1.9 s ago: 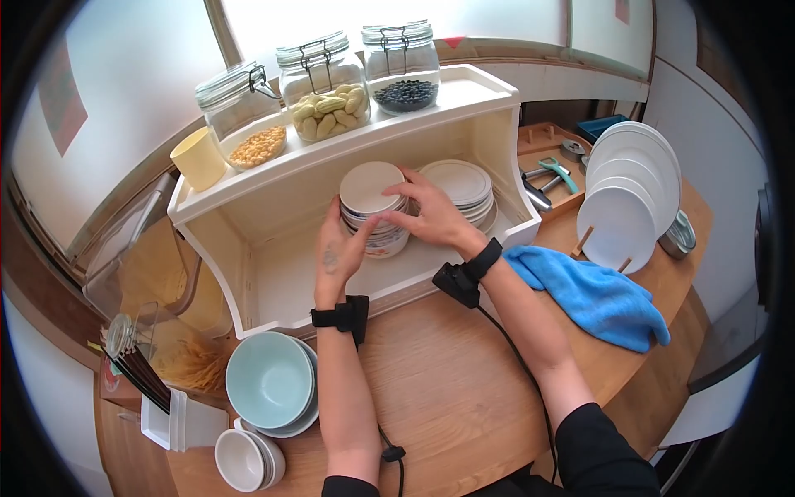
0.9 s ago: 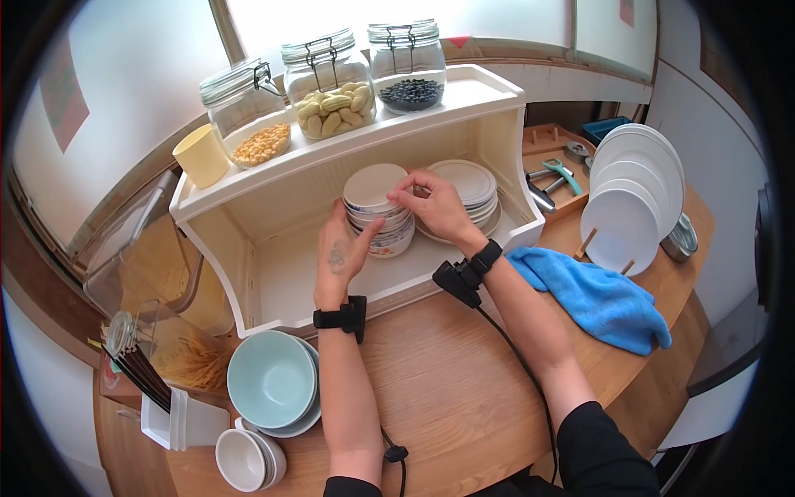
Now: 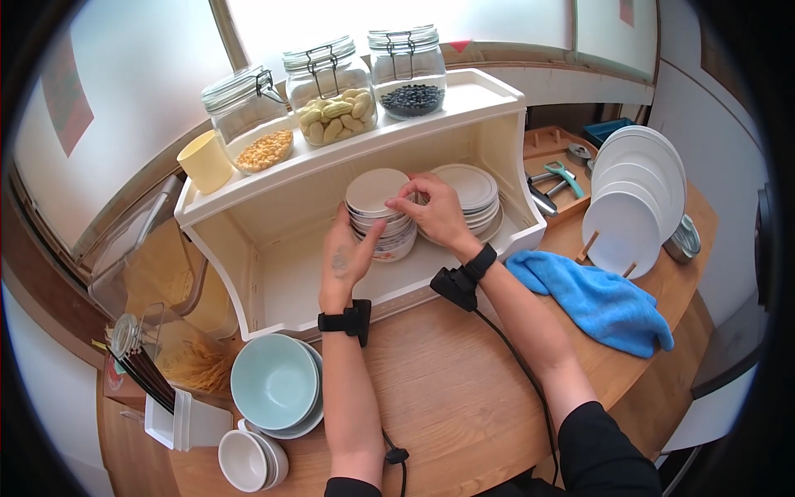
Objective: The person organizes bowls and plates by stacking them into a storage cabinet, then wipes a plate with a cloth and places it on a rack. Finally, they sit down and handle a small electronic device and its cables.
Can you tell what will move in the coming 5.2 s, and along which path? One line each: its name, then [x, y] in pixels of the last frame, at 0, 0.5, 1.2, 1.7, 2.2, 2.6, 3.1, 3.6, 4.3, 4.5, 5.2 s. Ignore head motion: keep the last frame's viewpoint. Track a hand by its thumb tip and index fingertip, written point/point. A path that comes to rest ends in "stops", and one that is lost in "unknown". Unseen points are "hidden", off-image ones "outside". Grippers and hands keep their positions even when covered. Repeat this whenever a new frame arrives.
left hand: [384, 221]/[362, 198] [383, 231]/[361, 202] [381, 231]/[360, 203] [381, 241]/[360, 203] [379, 240]/[359, 209] [379, 237]/[360, 209] [349, 245]/[353, 210] [352, 235]/[352, 216] [346, 233]/[327, 207] [351, 252]/[324, 207] [259, 469]/[224, 440]
right hand: [388, 205]/[402, 197] [400, 197]/[409, 180] [393, 228]/[407, 170] [397, 238]/[403, 177] [398, 238]/[404, 178] [397, 238]/[406, 178] [411, 237]/[408, 179] [424, 215]/[407, 177] [447, 249]/[433, 222] [426, 301]/[413, 274] [296, 366]/[324, 373]

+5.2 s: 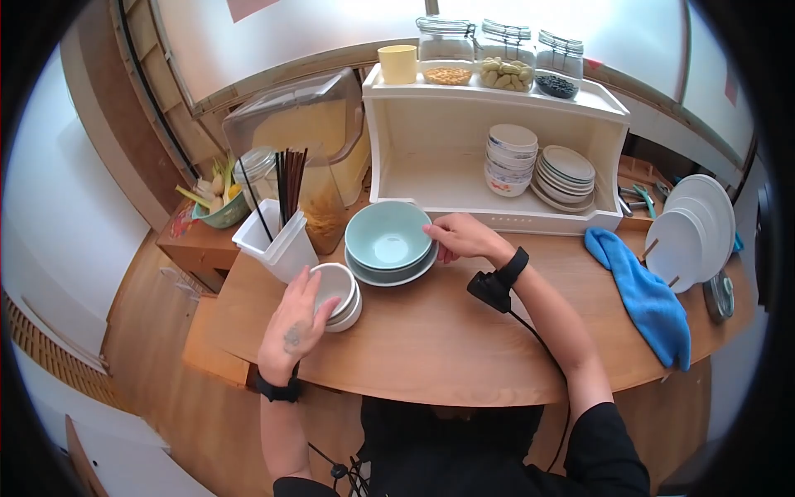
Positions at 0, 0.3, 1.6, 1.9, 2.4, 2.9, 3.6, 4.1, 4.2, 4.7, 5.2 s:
nested light teal bowls: [389, 236] [394, 237] [446, 238] [421, 201] [374, 205] [409, 216] [432, 145] [429, 162] stops
pale shallow dish: [391, 275] [398, 278] [444, 289] [488, 197] [433, 164] [423, 178] [423, 178] [423, 178] [423, 178] [423, 178] [422, 185]
left hand: [339, 304]/[315, 271] [359, 311]/[325, 261] [404, 220]/[404, 207] [368, 187]/[363, 176] [326, 197]/[317, 192] [371, 197]/[360, 193] [389, 162]/[371, 156] [371, 170]/[360, 165] [374, 172]/[363, 168] [382, 178]/[371, 176] [395, 188]/[381, 186]
right hand: [423, 224]/[435, 245] [433, 233]/[439, 256] [487, 253]/[481, 265] [493, 203]/[487, 216] [451, 173]/[446, 184] [456, 205]/[449, 223] [460, 157]/[460, 169] [453, 163]/[455, 175] [451, 164]/[454, 178] [452, 166]/[463, 180] [440, 172]/[461, 180]

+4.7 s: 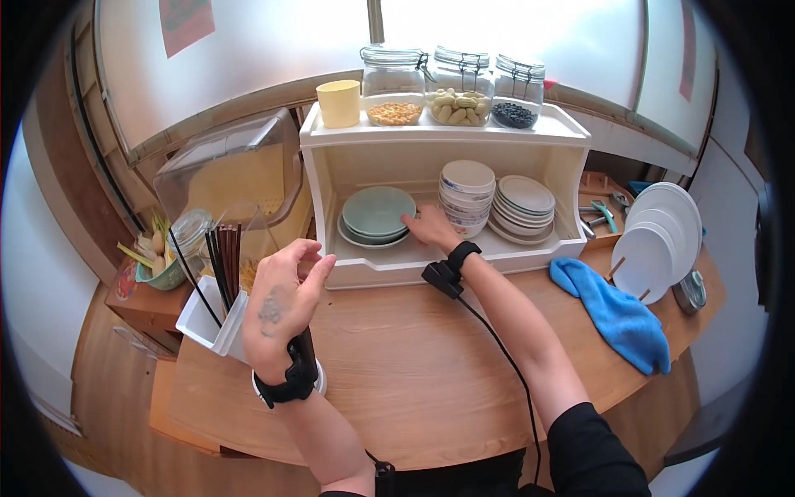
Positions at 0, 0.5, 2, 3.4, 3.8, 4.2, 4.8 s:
nested light teal bowls: [378, 211] [377, 215] [393, 209] stops
left hand: [331, 256]/[317, 250] [346, 264]/[329, 258] [380, 277]/[362, 269] [380, 275]/[362, 267] [379, 275]/[361, 267] [417, 271]/[402, 255] [466, 194]/[466, 189]
right hand: [403, 214]/[415, 226] [391, 224]/[414, 227] [502, 201]/[488, 175] [472, 201]/[481, 181] [488, 202]/[502, 172] [481, 202]/[494, 177] [475, 213]/[499, 185]

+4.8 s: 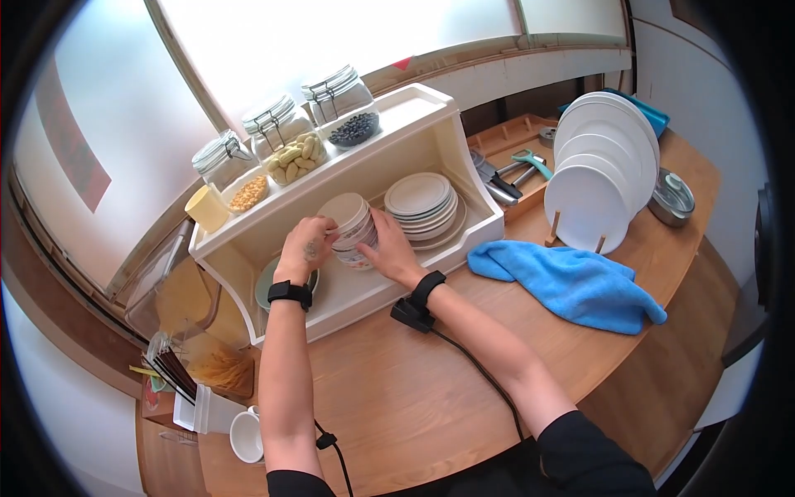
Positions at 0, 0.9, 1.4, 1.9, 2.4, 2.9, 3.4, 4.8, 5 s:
left hand: [336, 237]/[335, 231] [339, 242]/[339, 231] [339, 239]/[339, 234] [334, 238]/[337, 228] [355, 245]/[321, 212] [352, 243]/[310, 214] [351, 241]/[321, 215] stops
right hand: [359, 246]/[372, 206] [359, 247]/[373, 206] [359, 247]/[372, 208] [358, 247]/[371, 207] [360, 244]/[365, 204] [364, 246]/[370, 206] [333, 226]/[351, 172] [324, 232]/[351, 193] [321, 232]/[353, 194]

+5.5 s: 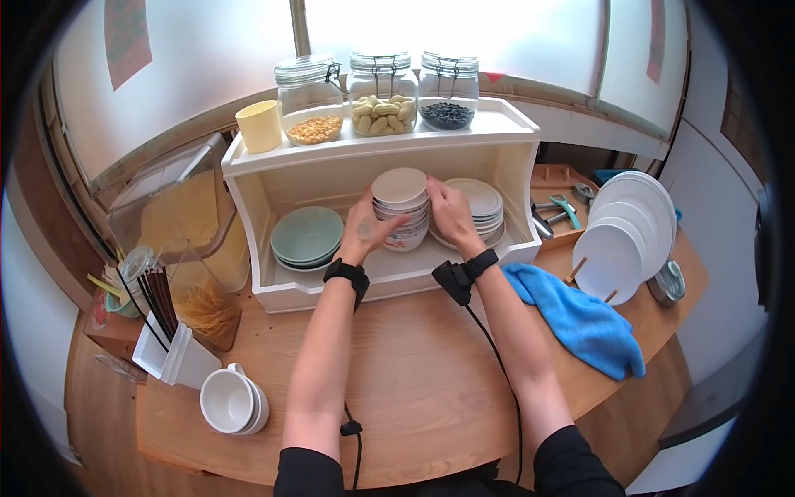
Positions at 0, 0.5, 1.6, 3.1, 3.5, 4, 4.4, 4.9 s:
left hand: [409, 217]/[384, 185] [409, 210]/[387, 188] [396, 227]/[383, 207] [400, 204]/[394, 187] [399, 199]/[404, 192] [397, 200]/[403, 195] [386, 203]/[389, 192] [254, 423]/[210, 357]
right hand: [426, 178]/[423, 179] [422, 179]/[425, 174] [433, 223]/[436, 190] [432, 221]/[435, 184] [438, 217]/[442, 184] [434, 218]/[437, 188] [432, 220]/[436, 190] [425, 209]/[416, 194]

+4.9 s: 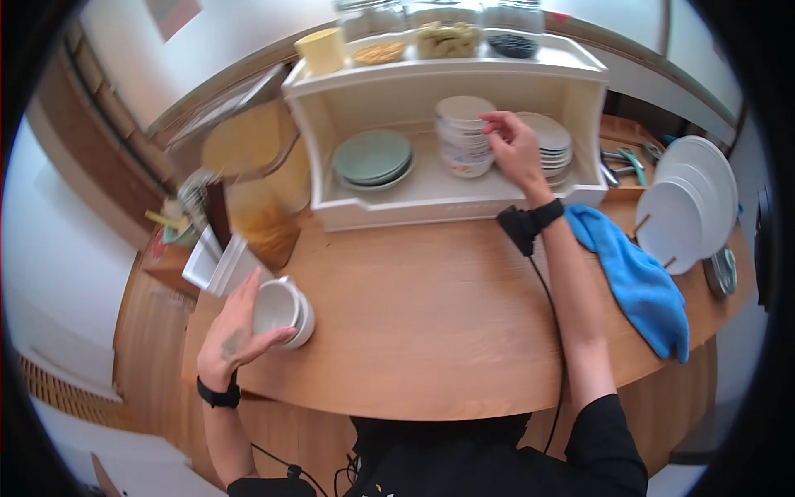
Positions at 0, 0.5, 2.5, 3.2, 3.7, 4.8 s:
stack of white cups: [283, 312] [288, 311] hidden [373, 149] stops
left hand: [294, 336]/[260, 268] [309, 343]/[280, 270] unknown
right hand: [490, 133]/[481, 118] [432, 178]/[423, 168] unknown

